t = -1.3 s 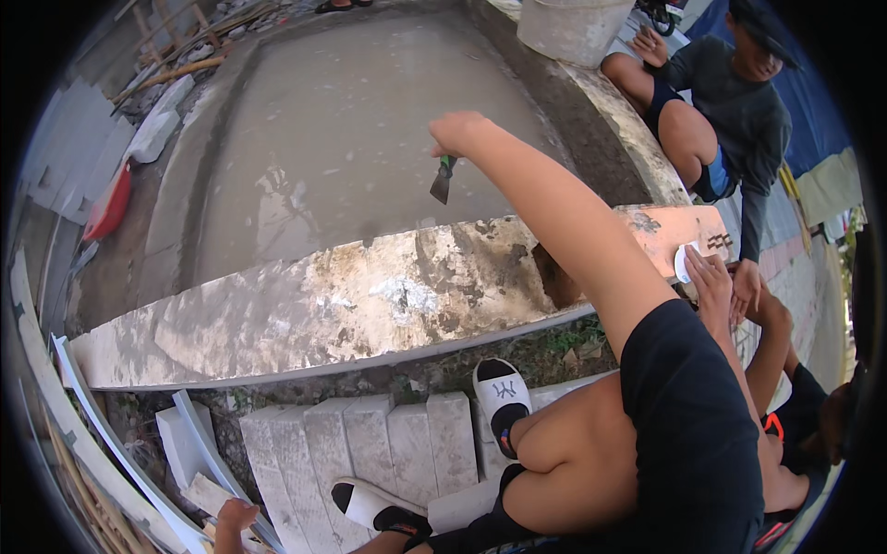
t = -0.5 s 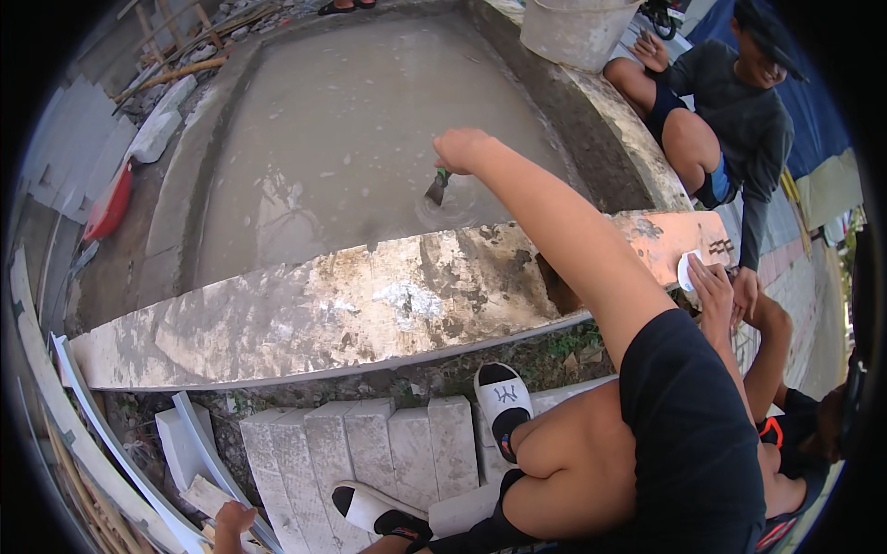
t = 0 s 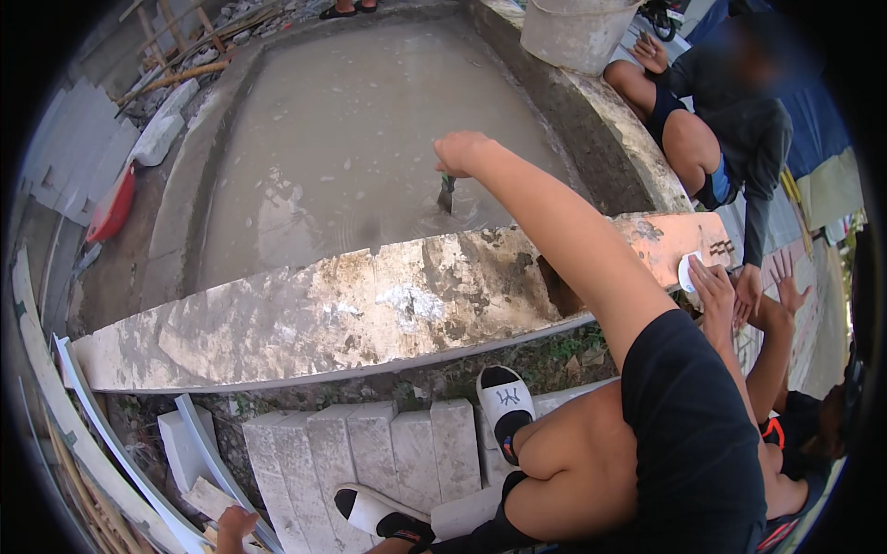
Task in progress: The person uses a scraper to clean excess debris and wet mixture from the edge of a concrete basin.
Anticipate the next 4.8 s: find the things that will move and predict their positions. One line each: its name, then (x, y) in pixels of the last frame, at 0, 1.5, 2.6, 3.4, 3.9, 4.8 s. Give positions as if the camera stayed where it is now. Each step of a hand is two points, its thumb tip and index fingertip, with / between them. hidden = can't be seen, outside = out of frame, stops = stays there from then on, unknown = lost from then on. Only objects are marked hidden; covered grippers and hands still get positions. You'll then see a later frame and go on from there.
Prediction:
scraper with black and green handle: (448, 186) (453, 167) (448, 163) (473, 185) (483, 202) (406, 195)
right hand: (442, 166)/(445, 159) (457, 160)/(458, 149) (455, 161)/(459, 154) (463, 164)/(477, 160) (475, 184)/(481, 173) (418, 190)/(442, 177)

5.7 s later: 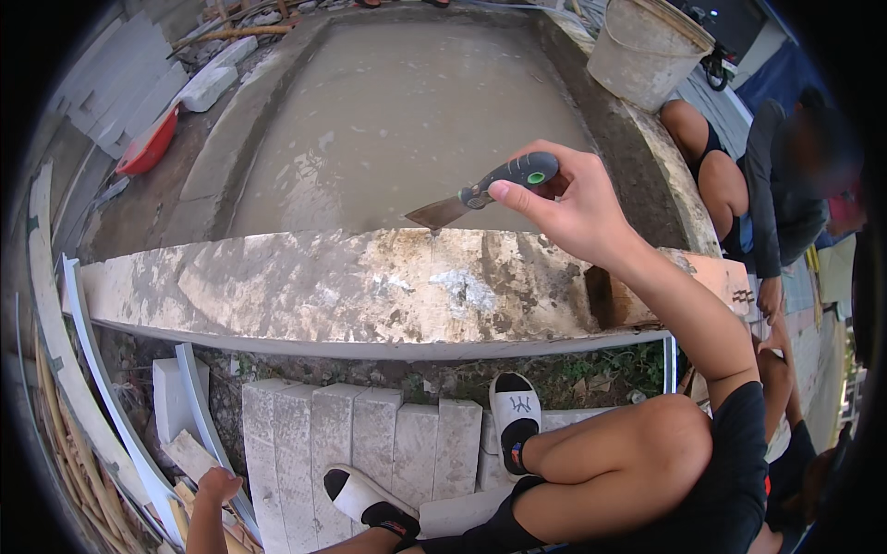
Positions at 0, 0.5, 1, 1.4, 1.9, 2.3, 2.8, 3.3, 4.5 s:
scraper with black and green handle: (481, 193) (482, 197) (486, 188) (487, 183) (478, 192) (424, 202) (389, 223) (391, 225) (404, 224)
right hand: (499, 191)/(509, 183) (502, 193)/(513, 188) (505, 189)/(517, 183) (509, 186)/(522, 175) (500, 195)/(511, 179) (450, 196)/(454, 190) (410, 218)/(419, 207) (415, 225)/(427, 212) (448, 232)/(450, 216)

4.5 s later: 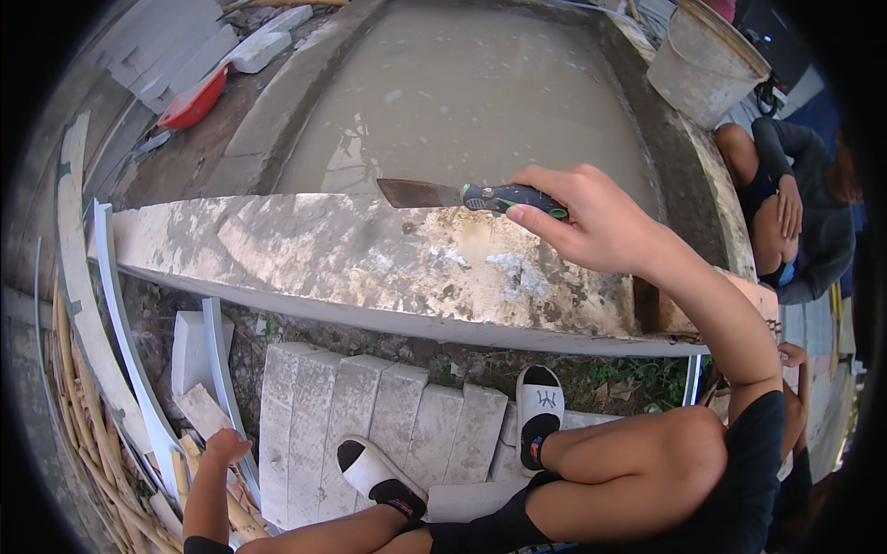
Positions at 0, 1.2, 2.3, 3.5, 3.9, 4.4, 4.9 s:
scraper with black and green handle: (475, 198) (453, 221) (454, 215) (445, 224) (439, 224) (457, 233) (514, 162)
right hand: (520, 213)/(520, 198) (490, 236)/(500, 215) (493, 230)/(502, 216) (501, 245)/(477, 211) (502, 247)/(474, 209) (518, 257)/(483, 219) (556, 181)/(561, 165)

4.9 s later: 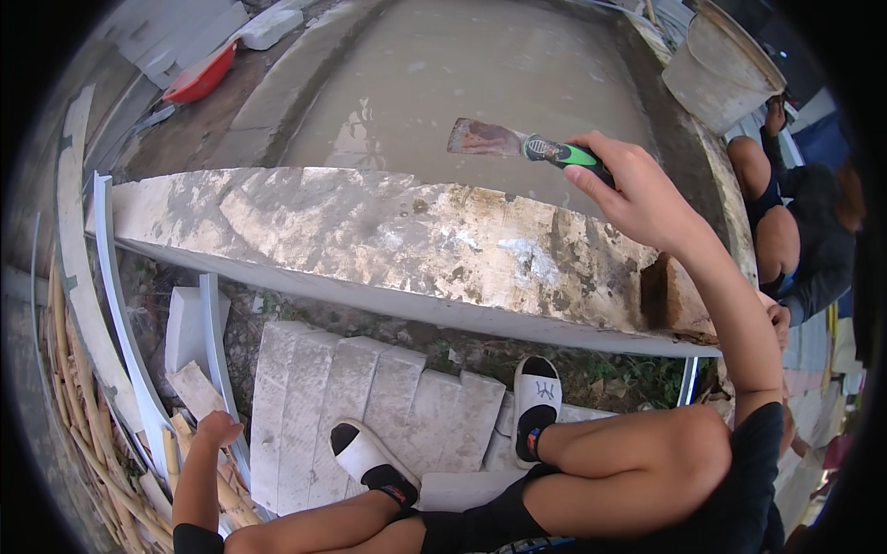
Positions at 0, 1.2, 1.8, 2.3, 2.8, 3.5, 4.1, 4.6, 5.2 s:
scraper with black and green handle: (534, 147) (605, 187) (598, 140) (542, 188) (517, 224) (500, 241) (455, 242) (456, 242) (464, 240)
white cigarette: hidden hidden hidden hidden (230, 420) (241, 408) stops
left hand: (240, 428)/(234, 432) (238, 425)/(230, 431) (238, 426)/(231, 430) (236, 390)/(233, 394) (259, 423)/(240, 412) (270, 423)/(252, 403) stops
right hand: (576, 169)/(580, 154) (595, 156)/(617, 162) (639, 123)/(622, 158) (604, 178)/(588, 209) (574, 238)/(555, 223) (549, 267)/(547, 234) (499, 273)/(501, 239) (500, 270)/(503, 242) (505, 261)/(509, 241)

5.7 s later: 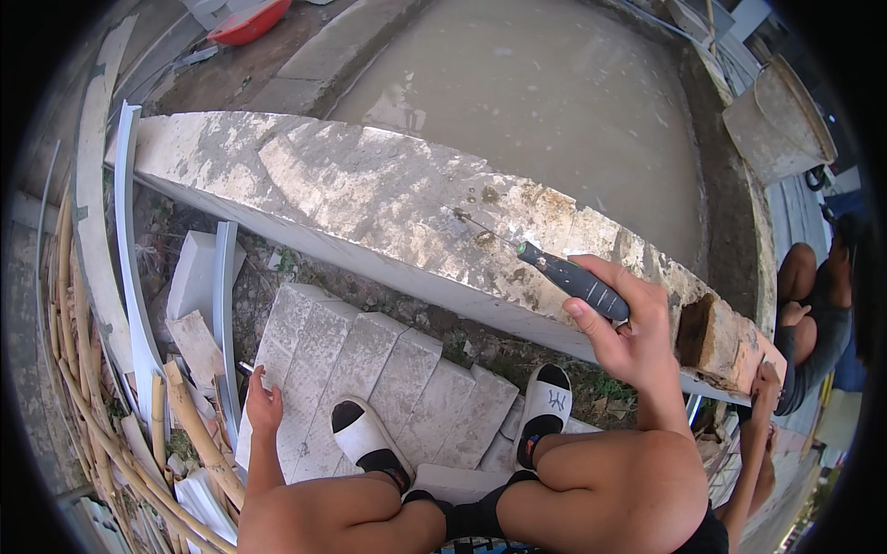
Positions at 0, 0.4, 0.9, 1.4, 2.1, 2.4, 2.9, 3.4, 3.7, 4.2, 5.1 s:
scraper with black and green handle: (532, 255) (535, 253) (569, 237) (555, 248) (555, 240) (564, 243) (589, 236) (744, 331) (729, 363) (746, 353) (711, 335)
left hand: (273, 387)/(260, 366) (274, 388)/(260, 365) (273, 390)/(260, 369) (272, 392)/(260, 371) (272, 392)/(260, 372) (273, 392)/(261, 372) (272, 392)/(260, 372) (268, 395)/(256, 375) (269, 395)/(258, 372) (275, 384)/(264, 361) (246, 453)/(242, 448)
right hand: (569, 302)/(579, 261) (570, 302)/(581, 260) (606, 288)/(614, 248) (612, 301)/(591, 272) (589, 287)/(590, 264) (599, 288)/(602, 270) (617, 291)/(644, 263) (762, 386)/(801, 345) (735, 395)/(768, 365) (799, 377)/(755, 361) (783, 383)/(751, 362)

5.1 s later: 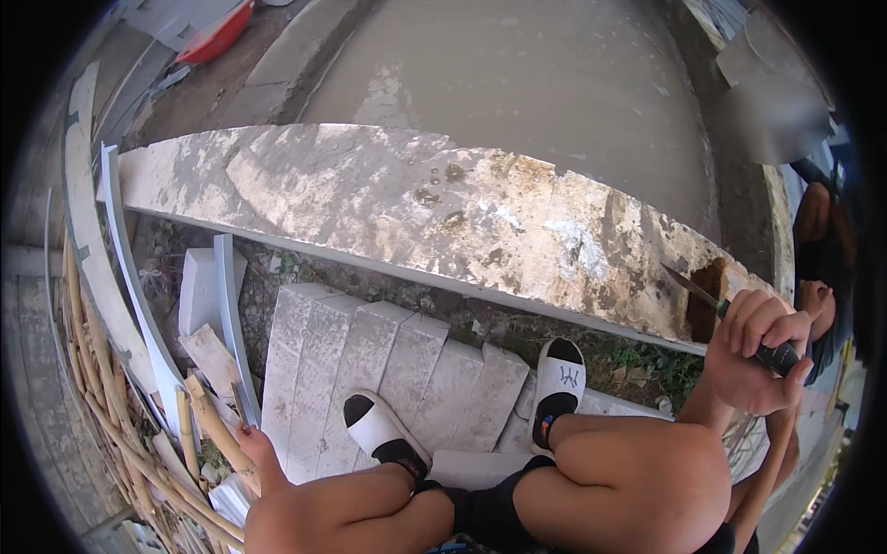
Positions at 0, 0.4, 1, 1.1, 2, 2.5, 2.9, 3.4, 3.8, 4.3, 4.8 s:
scraper with black and green handle: (726, 312) (718, 309) (699, 278) (702, 270) (681, 202) (709, 239) (689, 248) (645, 188) (705, 255) (721, 255) (609, 142)
white cigarette: hidden hidden hidden hidden (247, 409) (245, 407) (248, 397) (256, 388) hidden hidden hidden
left hand: (271, 454)/(267, 449) (282, 468)/(278, 463) (265, 412)/(262, 407) (264, 409)/(261, 405) (262, 409)/(259, 403) (259, 410)/(257, 405) (265, 401)/(261, 395) (270, 395)/(266, 388) (275, 402)/(270, 395) stops
right hand: (808, 372)/(772, 344) (800, 375)/(764, 349) (753, 262)/(735, 297) (752, 238)/(740, 277) (662, 85)/(666, 155) (799, 180)/(768, 227) (765, 186)/(729, 232) (576, 122)/(596, 184) (753, 205)/(733, 248) (760, 195)/(743, 250) (554, 132)/(582, 170)

